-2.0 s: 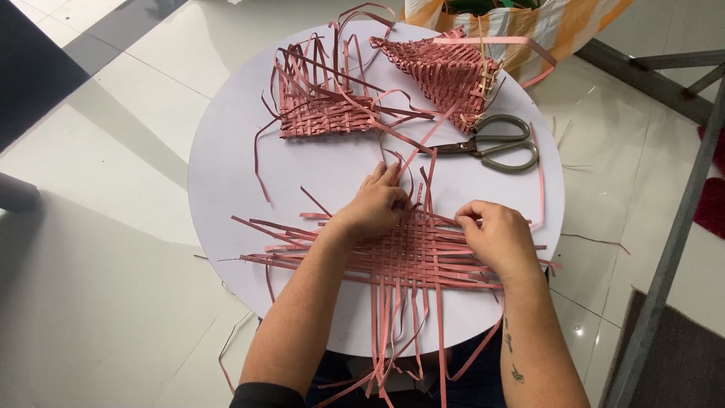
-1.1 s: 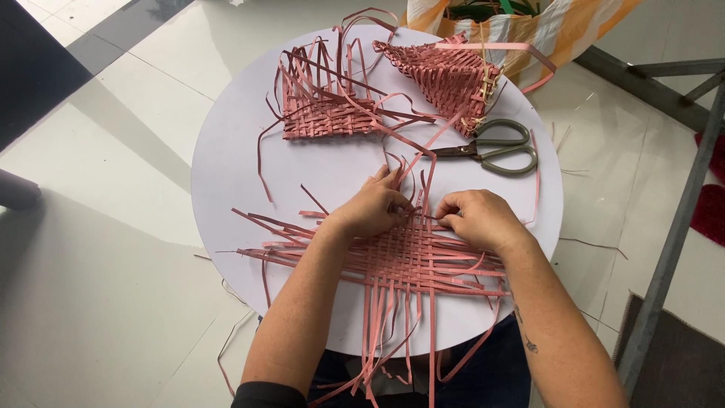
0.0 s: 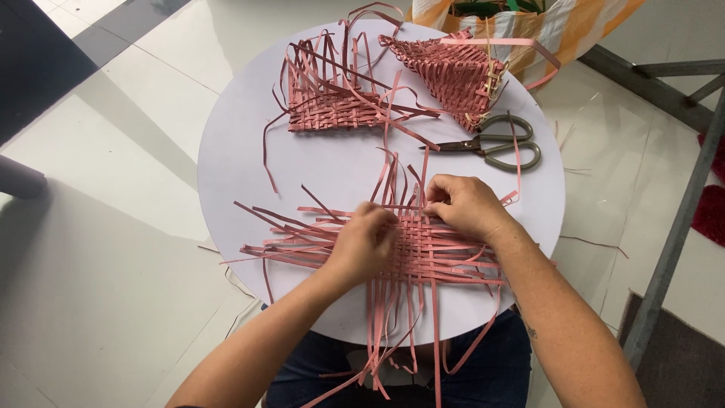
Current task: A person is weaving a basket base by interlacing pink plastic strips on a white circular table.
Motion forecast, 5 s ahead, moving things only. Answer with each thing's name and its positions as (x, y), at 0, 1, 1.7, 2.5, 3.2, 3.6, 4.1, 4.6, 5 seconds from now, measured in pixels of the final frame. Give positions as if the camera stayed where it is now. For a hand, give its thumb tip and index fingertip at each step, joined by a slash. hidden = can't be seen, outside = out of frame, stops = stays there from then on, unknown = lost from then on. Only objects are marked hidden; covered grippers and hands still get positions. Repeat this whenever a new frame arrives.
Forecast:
left hand: (396, 237)/(397, 224) (377, 205)/(378, 197) (395, 214)/(395, 186) (394, 219)/(397, 208) (394, 219)/(393, 215) stops
right hand: (430, 210)/(428, 204) (440, 212)/(433, 212) (435, 200)/(426, 198) (427, 211)/(420, 209) (434, 206)/(430, 209) (428, 208)/(428, 205) (435, 208)/(433, 212) (427, 209)/(429, 211) (423, 232)/(417, 228)

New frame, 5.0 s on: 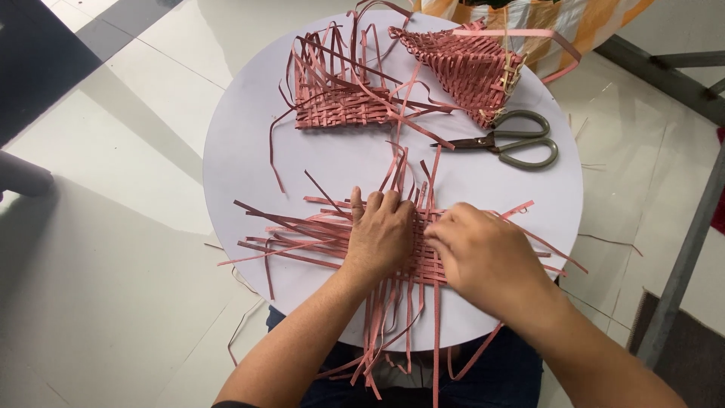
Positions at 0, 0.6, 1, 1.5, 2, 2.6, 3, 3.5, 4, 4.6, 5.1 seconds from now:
left hand: (402, 225)/(404, 221) (367, 217)/(371, 211) (394, 208)/(401, 202) (443, 208)/(425, 171) (388, 191)/(389, 185) (397, 158)/(398, 157) (401, 158)/(396, 156) (409, 167)/(410, 157) (407, 173)/(411, 168) (398, 252)/(395, 257) (393, 189)/(394, 180)
right hand: (439, 241)/(432, 235) (417, 221)/(407, 208) (415, 221)/(409, 205) (415, 216)/(413, 215) stops

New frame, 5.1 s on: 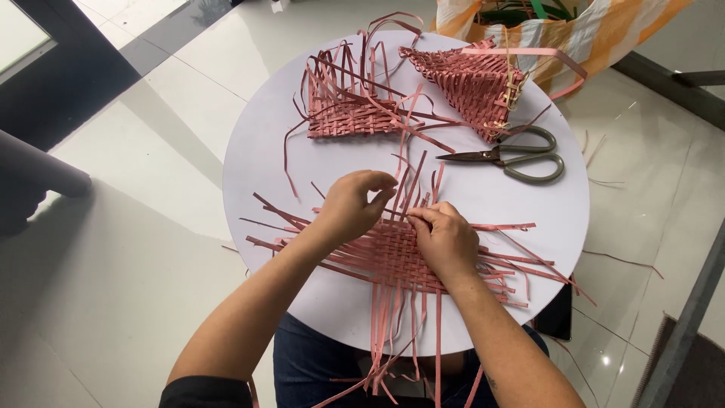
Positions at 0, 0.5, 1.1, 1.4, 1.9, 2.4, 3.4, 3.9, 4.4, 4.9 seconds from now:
long pink plastic strip: (481, 227) (479, 228) (476, 226) (473, 228) (473, 229) (473, 228) (463, 227) (445, 221) (452, 213) (449, 209)
left hand: (392, 191)/(394, 183) (389, 199)/(391, 196) (387, 199)/(390, 196) (378, 204)/(380, 205) (375, 211)/(377, 209) (370, 205)/(381, 199) (362, 215)/(366, 217) (360, 225)/(371, 210) (399, 236)/(404, 216) (435, 268)/(428, 227)
right hand: (414, 218)/(411, 214) (414, 218)/(412, 210) (395, 216)/(393, 210) (394, 212)/(395, 212) (395, 209)/(397, 210) (394, 208)/(396, 210) (387, 255)/(420, 218) (385, 254)/(422, 222) (437, 229)/(443, 213) (454, 207)/(452, 211)

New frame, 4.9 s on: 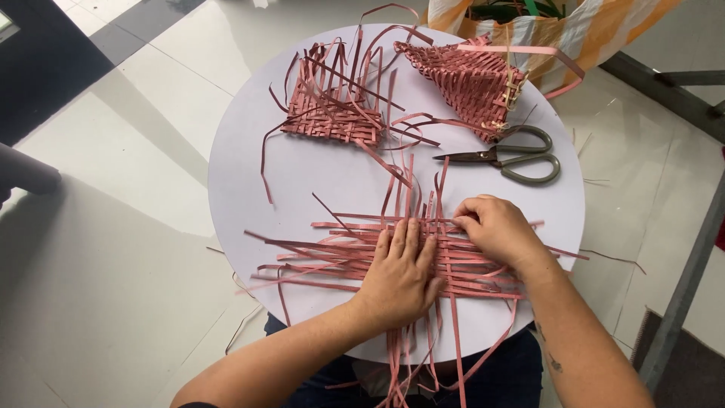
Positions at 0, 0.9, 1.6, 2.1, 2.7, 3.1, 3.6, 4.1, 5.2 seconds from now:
long pink plastic strip: (453, 220) (438, 221) (429, 223) stops
left hand: (441, 283)/(432, 240) (444, 286)/(434, 242) (451, 286)/(429, 233) (453, 293)/(412, 216) (454, 297)/(418, 218) (452, 294)/(416, 219) (448, 292)/(414, 227) (443, 290)/(411, 225) (440, 287)/(409, 237)
right hand: (459, 218)/(456, 222) (474, 219)/(471, 229) (455, 222)/(449, 229) (454, 222)/(450, 226) (449, 224)/(446, 227) (448, 225)/(446, 230) (444, 233)/(439, 224) (436, 242)/(433, 225) (433, 242)/(431, 230)

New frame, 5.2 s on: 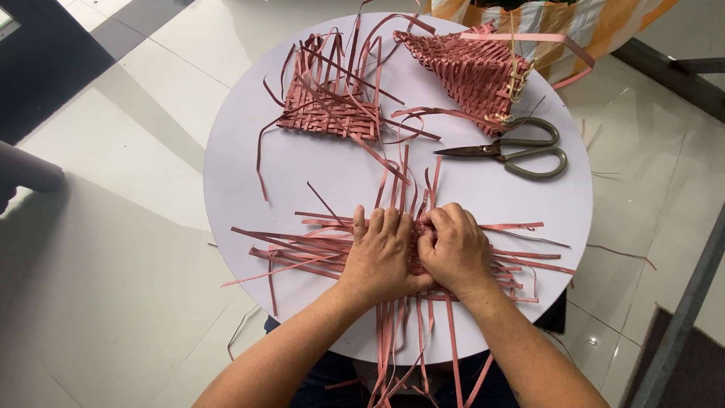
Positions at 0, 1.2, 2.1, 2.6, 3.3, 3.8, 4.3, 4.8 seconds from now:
long pink plastic strip: (423, 222) (421, 222) (422, 224) (420, 223) (416, 224) (410, 223) (398, 224) (398, 224)
left hand: (436, 285)/(404, 233) (404, 257)/(398, 236) (402, 257)/(397, 240) (353, 220)/(361, 213) (347, 223)/(355, 217) (341, 219)/(347, 217) (333, 211)/(338, 211) (393, 244)/(392, 233)

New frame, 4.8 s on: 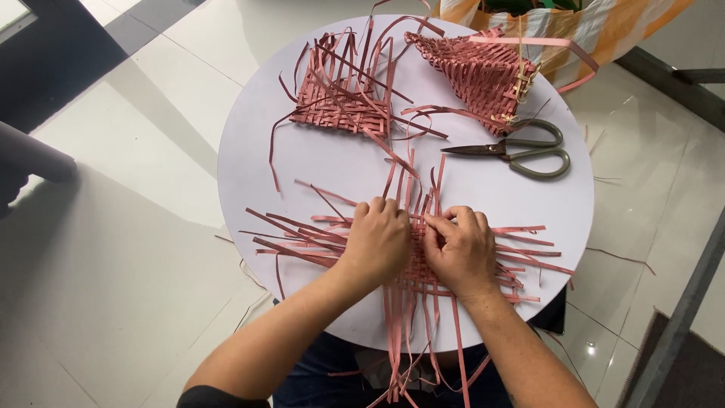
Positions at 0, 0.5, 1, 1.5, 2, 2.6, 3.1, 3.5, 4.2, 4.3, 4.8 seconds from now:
left hand: (399, 236)/(398, 225) (400, 233)/(398, 229) (402, 234)/(397, 230) (407, 239)/(400, 231) (405, 238)/(402, 232) (408, 239)/(409, 233) (407, 238)/(404, 233) (407, 242)/(403, 234) (403, 240)/(403, 234) (408, 239)/(408, 237) (394, 258)/(396, 262)
right hand: (431, 229)/(428, 222) (427, 229)/(426, 224) (419, 241)/(429, 222) (423, 242)/(430, 227) (422, 241)/(430, 229) (433, 251)/(434, 231) (427, 246)/(429, 226) (426, 249)/(428, 228) (441, 245)/(435, 237) (437, 257)/(433, 250) (433, 265)/(432, 261)

